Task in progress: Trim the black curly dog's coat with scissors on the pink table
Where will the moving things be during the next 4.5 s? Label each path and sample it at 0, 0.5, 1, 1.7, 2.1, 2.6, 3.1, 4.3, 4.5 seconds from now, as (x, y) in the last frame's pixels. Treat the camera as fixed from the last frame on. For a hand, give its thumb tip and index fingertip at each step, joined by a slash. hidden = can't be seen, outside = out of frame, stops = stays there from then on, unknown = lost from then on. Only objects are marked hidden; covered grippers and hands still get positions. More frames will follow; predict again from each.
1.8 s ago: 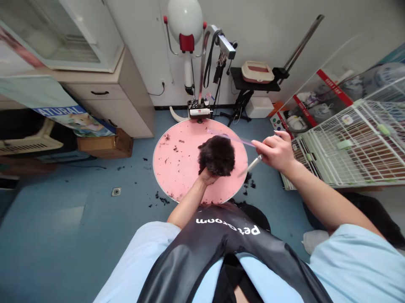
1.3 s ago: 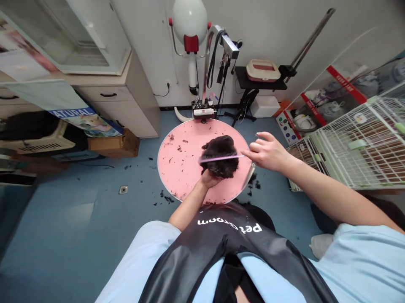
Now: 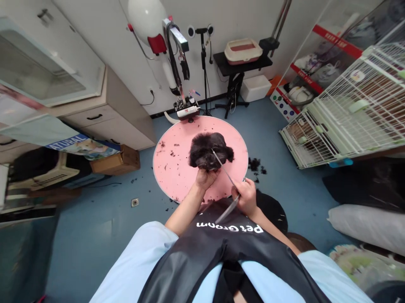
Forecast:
purple grooming comb: (225, 171) (197, 191) (218, 192) (226, 184) (216, 197) (207, 197) (210, 197) (222, 182) (225, 179)
curved steel scissors: (228, 210) (217, 232) (260, 184) (242, 180) (214, 188) (210, 184) (210, 182) (219, 193) (238, 180)
left hand: (208, 161)/(210, 162) (209, 160)/(210, 163) (208, 159)/(208, 162) (210, 157)/(211, 158) (208, 159)/(208, 161) (205, 158)/(208, 161) (207, 159)/(209, 162) (214, 169)/(212, 168) (212, 164)/(212, 167)
right hand: (237, 186)/(232, 178) (216, 209)/(209, 206) (242, 200)/(231, 197) (237, 186)/(240, 192) (222, 202)/(231, 206) (227, 198)/(216, 198) (222, 199)/(214, 194) (224, 206)/(226, 206) (229, 187)/(231, 194)

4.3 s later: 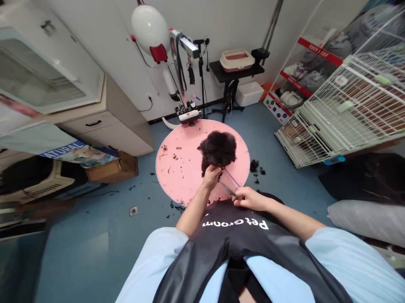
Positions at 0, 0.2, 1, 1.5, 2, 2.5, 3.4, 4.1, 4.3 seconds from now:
purple grooming comb: (232, 178) (233, 176) (232, 177) (247, 164) (226, 118) (226, 113) (231, 180) stops
curved steel scissors: (230, 190) (246, 177) (231, 186) (248, 178) (238, 139) (257, 112) (234, 164) (229, 158) (230, 160)
left hand: (222, 168)/(220, 166) (220, 163)/(220, 165) (216, 157)/(218, 163) (211, 157)/(212, 162) (213, 163)/(213, 168) (212, 165)/(212, 172) (214, 162)/(215, 167) stops
right hand: (235, 202)/(237, 203) (239, 184)/(241, 191) (238, 190)/(240, 186) (247, 180)/(245, 179) (246, 134)/(246, 139) (239, 131)/(240, 135) (227, 177)/(228, 169) (221, 175)/(222, 167) (226, 174)/(225, 165)

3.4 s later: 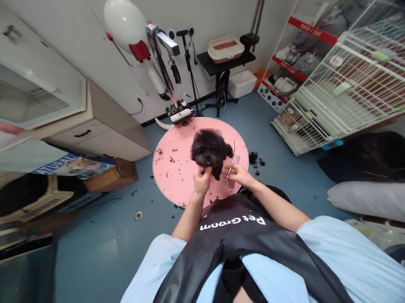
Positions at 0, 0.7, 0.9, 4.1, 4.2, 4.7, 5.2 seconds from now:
black curly dog: (210, 150) (208, 150) (207, 151) hidden (195, 157) stops
curved steel scissors: (231, 164) (225, 159) (225, 161) (200, 126) (209, 129) (225, 144) (224, 143)
right hand: (225, 178)/(225, 170) (219, 178)/(219, 169) (223, 177)/(221, 167) (220, 127)/(218, 128) (225, 138)/(222, 136) (236, 164)/(231, 158) (237, 161)/(231, 155)

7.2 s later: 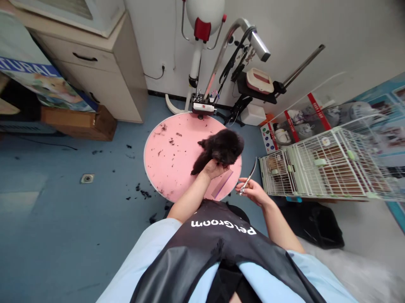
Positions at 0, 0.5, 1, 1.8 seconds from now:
curved steel scissors: (250, 176) (246, 152) (243, 150) (240, 160)
right hand: (239, 188)/(239, 181) (263, 161)/(260, 156) (265, 158)/(259, 149) (266, 177)/(258, 176)

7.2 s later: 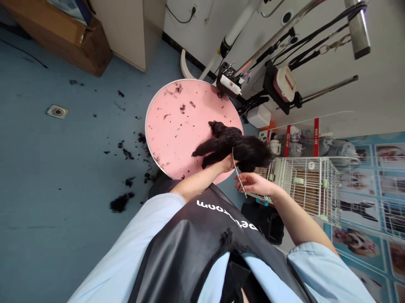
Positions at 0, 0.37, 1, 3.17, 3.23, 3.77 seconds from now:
curved steel scissors: (237, 172) (228, 194) (213, 174) (243, 179) (246, 180) (237, 176)
left hand: (244, 154)/(239, 157) (234, 152)/(236, 153) (225, 138)/(235, 141) unknown
right hand: (240, 191)/(234, 182) (232, 204)/(229, 201) (212, 179)/(217, 178) (242, 186)/(236, 177) (246, 186)/(239, 178) (231, 178)/(229, 173)

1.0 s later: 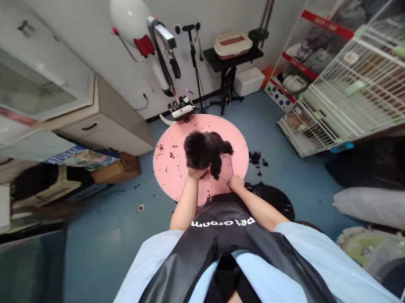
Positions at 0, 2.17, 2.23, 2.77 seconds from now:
right hand: (227, 184)/(233, 179) (214, 186)/(211, 181) (215, 185)/(212, 180) (208, 184)/(208, 180)

